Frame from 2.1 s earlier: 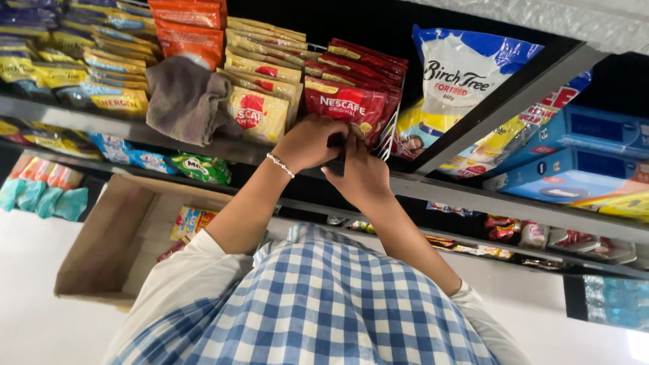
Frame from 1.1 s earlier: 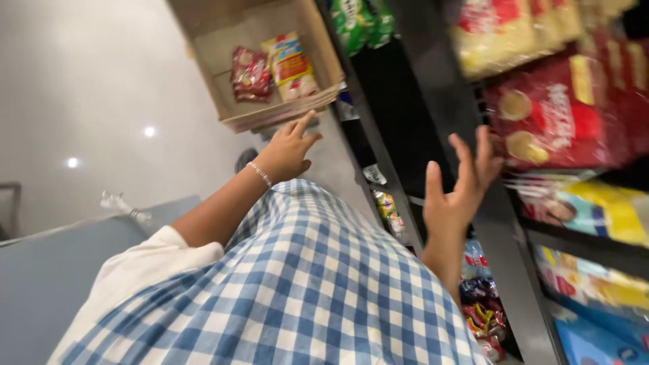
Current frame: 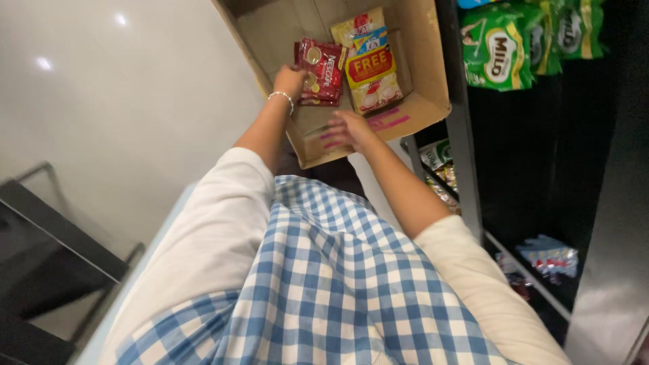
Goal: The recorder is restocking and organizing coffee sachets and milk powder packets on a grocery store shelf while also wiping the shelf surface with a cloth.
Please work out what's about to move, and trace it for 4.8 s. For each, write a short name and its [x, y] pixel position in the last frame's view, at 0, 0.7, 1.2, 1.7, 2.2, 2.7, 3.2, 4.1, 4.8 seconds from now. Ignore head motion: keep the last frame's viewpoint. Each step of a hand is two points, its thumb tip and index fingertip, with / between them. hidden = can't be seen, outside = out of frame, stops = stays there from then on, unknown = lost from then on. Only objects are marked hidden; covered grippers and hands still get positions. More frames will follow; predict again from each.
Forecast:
stack of red Nescafe sachets: [320, 71] [304, 101] [256, 126] [223, 218] outside outside outside outside outside
left hand: [308, 73]/[299, 68] [296, 110]/[279, 107] [251, 138]/[249, 123] [188, 242]/[147, 202] outside outside outside [314, 281]/[354, 266] outside
right hand: [336, 112]/[329, 115] [302, 118]/[311, 113] [281, 120]/[271, 107] [242, 222]/[217, 200] outside outside outside outside/[413, 346] [429, 350]/[411, 302]

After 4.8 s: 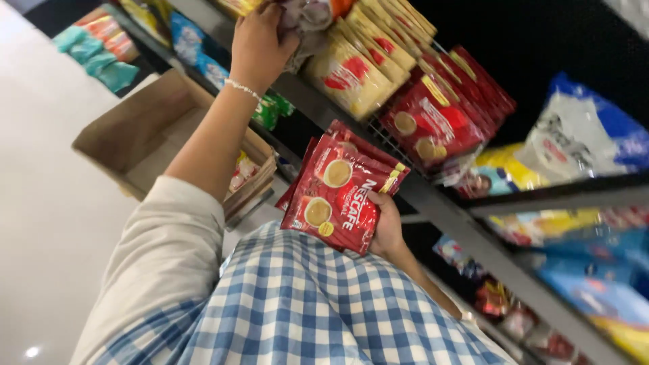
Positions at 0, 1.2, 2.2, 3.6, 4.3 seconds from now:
grey-purple cloth: [306, 22] [238, 225] [168, 324] [147, 356] [255, 302]
stack of red Nescafe sachets: [343, 191] [252, 214] [257, 273] [273, 266] [277, 243]
red Nescafe sachet: hidden hidden [244, 289] [202, 306] [264, 252]
left hand: [292, 45]/[279, 23] [296, 254]/[290, 229] [205, 317]/[183, 305] [185, 338]/[159, 335] [281, 339]/[269, 338]
right hand: [370, 193]/[354, 183] [283, 209]/[255, 211] [274, 246]/[250, 256] [282, 247]/[265, 245] [279, 228]/[262, 232]

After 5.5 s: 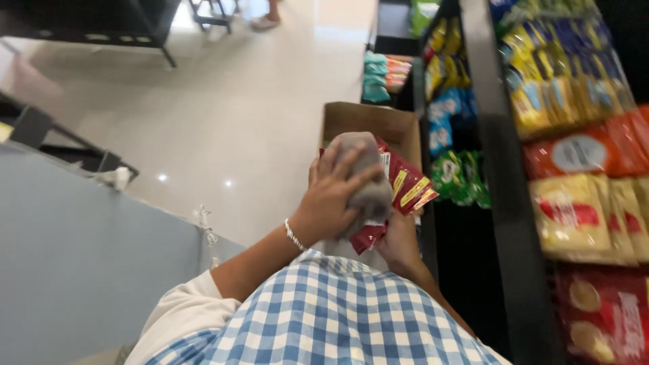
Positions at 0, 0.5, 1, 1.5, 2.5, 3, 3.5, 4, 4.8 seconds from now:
grey-purple cloth: [357, 177] [401, 197] [529, 149] [526, 158] [526, 158] [526, 158] [526, 158] [526, 158] [540, 145]
stack of red Nescafe sachets: [385, 193] [443, 236] [521, 319] outside outside outside outside outside [518, 332]
red Nescafe sachet: [363, 191] [424, 229] [519, 296] outside outside outside outside outside outside
red Nescafe sachet: hidden hidden hidden hidden outside outside outside outside [500, 323]
left hand: [362, 201]/[372, 161] [404, 204]/[415, 171] [520, 181]/[536, 137] outside outside outside outside outside [546, 188]/[564, 155]
right hand: [386, 198]/[378, 186] [455, 246]/[454, 231] [553, 341]/[537, 314] outside outside outside outside outside [556, 364]/[547, 343]

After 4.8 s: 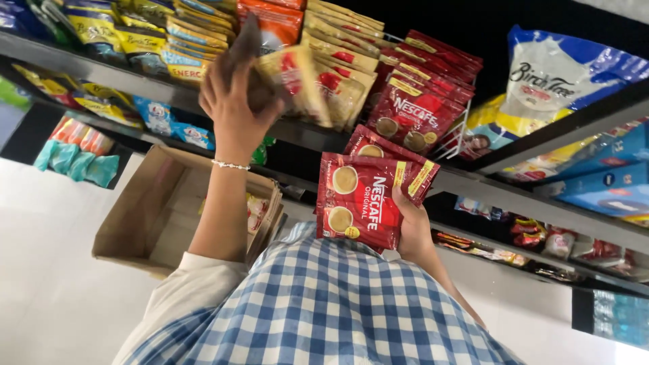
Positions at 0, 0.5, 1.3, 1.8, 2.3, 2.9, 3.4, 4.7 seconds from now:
grey-purple cloth: [248, 66] [232, 83] [341, 126] [270, 93] [343, 194] [389, 165] [344, 106] [299, 92]
stack of red Nescafe sachets: [371, 193] [358, 171] [391, 162] [390, 169] [404, 165] [406, 156] [393, 176] [517, 220]
red Nescafe sachet: [360, 201] [347, 180] [367, 173] [352, 109] [380, 166] [377, 145] [368, 168] [492, 137]
left hand: [277, 99]/[256, 68] [232, 94]/[211, 70] [359, 154]/[333, 97] [311, 129]/[309, 116] [324, 194]/[344, 164] [408, 209]/[420, 179] [337, 130]/[341, 100] [459, 116]/[469, 110]
right hand: [399, 187]/[387, 178] [389, 161]/[365, 154] [423, 161]/[397, 145] [435, 163]/[400, 151] [411, 175]/[398, 164] [379, 211]/[388, 181] [401, 176]/[398, 160] [545, 236]/[522, 207]

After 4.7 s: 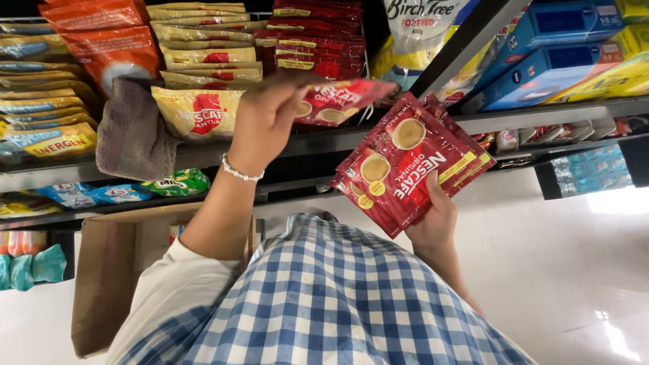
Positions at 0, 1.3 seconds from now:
stack of red Nescafe sachets: [411, 164] [362, 152]
red Nescafe sachet: [340, 101] [299, 100]
left hand: [305, 93]/[312, 83] [326, 186]/[334, 168]
right hand: [436, 170]/[413, 150] [399, 144]/[360, 134]

